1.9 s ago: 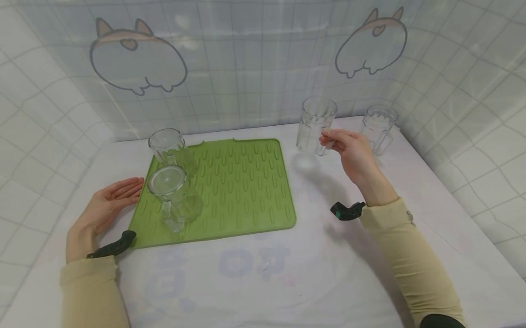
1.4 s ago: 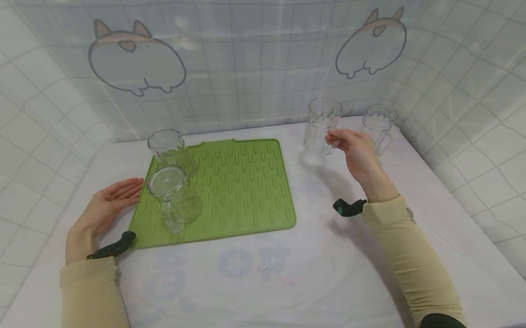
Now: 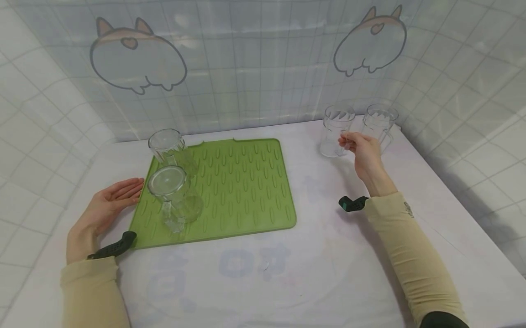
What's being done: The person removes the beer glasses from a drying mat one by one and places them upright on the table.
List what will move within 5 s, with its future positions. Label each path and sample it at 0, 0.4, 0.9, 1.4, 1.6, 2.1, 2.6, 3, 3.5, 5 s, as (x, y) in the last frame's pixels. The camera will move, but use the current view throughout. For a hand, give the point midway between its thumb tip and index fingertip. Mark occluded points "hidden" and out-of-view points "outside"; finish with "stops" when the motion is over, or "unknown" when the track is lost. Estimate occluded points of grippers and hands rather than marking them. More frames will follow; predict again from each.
clear beer glass with handle: (336, 130) (339, 129) (340, 122) (343, 121) (344, 122) (345, 123) (344, 125) stops
right hand: (338, 132) (340, 131) (343, 127) (346, 126) (347, 127) (347, 128) (348, 129) (350, 130) (358, 126) (297, 142)

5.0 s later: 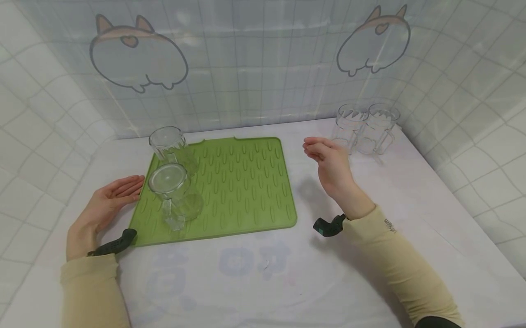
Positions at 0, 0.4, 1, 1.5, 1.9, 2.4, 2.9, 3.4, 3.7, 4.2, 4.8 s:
right hand: (300, 143) (270, 159) (224, 184) (201, 198) (182, 209) (162, 215) (155, 214) (155, 217) (156, 217) stops

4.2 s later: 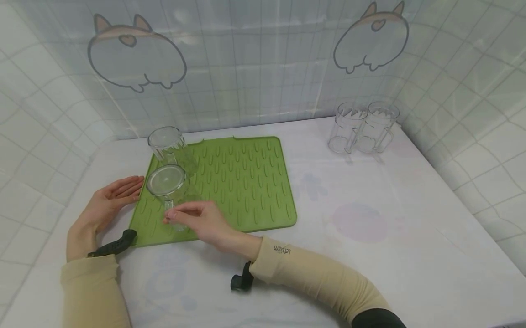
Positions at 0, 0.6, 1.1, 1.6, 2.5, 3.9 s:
clear beer glass with handle: (173, 193) (173, 192) (174, 191) (174, 188) (176, 185) (211, 170)
right hand: (157, 216) (158, 215) (163, 211) (167, 205) (169, 202) (209, 186)

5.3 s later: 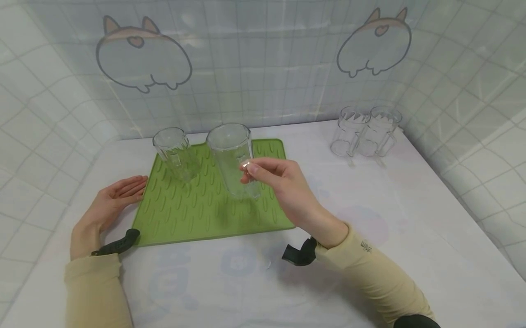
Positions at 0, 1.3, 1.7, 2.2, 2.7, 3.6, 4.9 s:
left hand: (130, 187) (130, 187) (128, 177) (115, 151) (139, 137) (208, 150) (216, 153)
right hand: (236, 169) (234, 172) (234, 173) (234, 171) (235, 172) (234, 176) (227, 187)

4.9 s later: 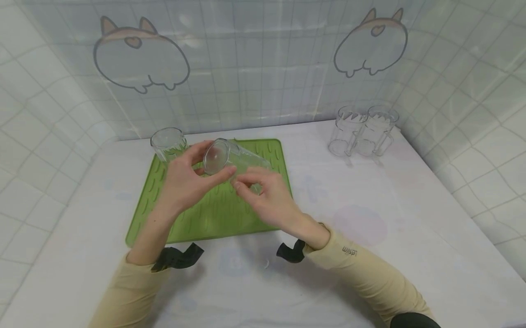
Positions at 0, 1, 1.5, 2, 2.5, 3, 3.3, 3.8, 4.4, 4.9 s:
clear beer glass with handle: (237, 162) (234, 162) (229, 158) (224, 153) (217, 148) (209, 142) (206, 139) (209, 140) (217, 138) (224, 136)
left hand: (214, 154) (212, 155) (210, 153) (203, 148) (191, 140) (180, 137) (177, 136) (181, 137) (188, 141) (193, 144)
right hand: (225, 188) (222, 189) (221, 184) (231, 170) (240, 164) (242, 159) (240, 162) (238, 164) (246, 157) (250, 152)

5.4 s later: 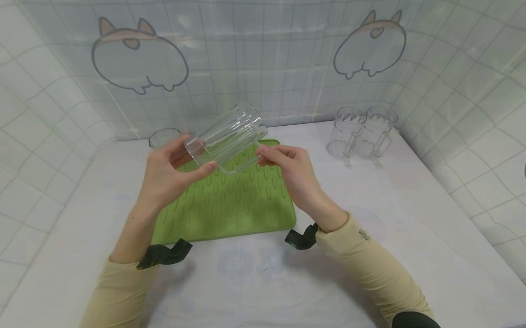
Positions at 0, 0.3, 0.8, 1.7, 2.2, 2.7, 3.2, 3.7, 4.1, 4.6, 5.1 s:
clear beer glass with handle: (228, 138) (228, 140) (231, 144) (234, 149) (233, 151) (232, 153) (235, 158) (252, 157) (275, 156) (309, 152) (344, 153)
left hand: (197, 152) (199, 155) (208, 164) (219, 176) (221, 177) (223, 175) (226, 178) (205, 174) (181, 174) (154, 179) (133, 183)
right hand: (252, 152) (252, 152) (251, 152) (245, 159) (240, 162) (239, 162) (240, 166) (258, 167) (281, 166) (315, 164) (351, 163)

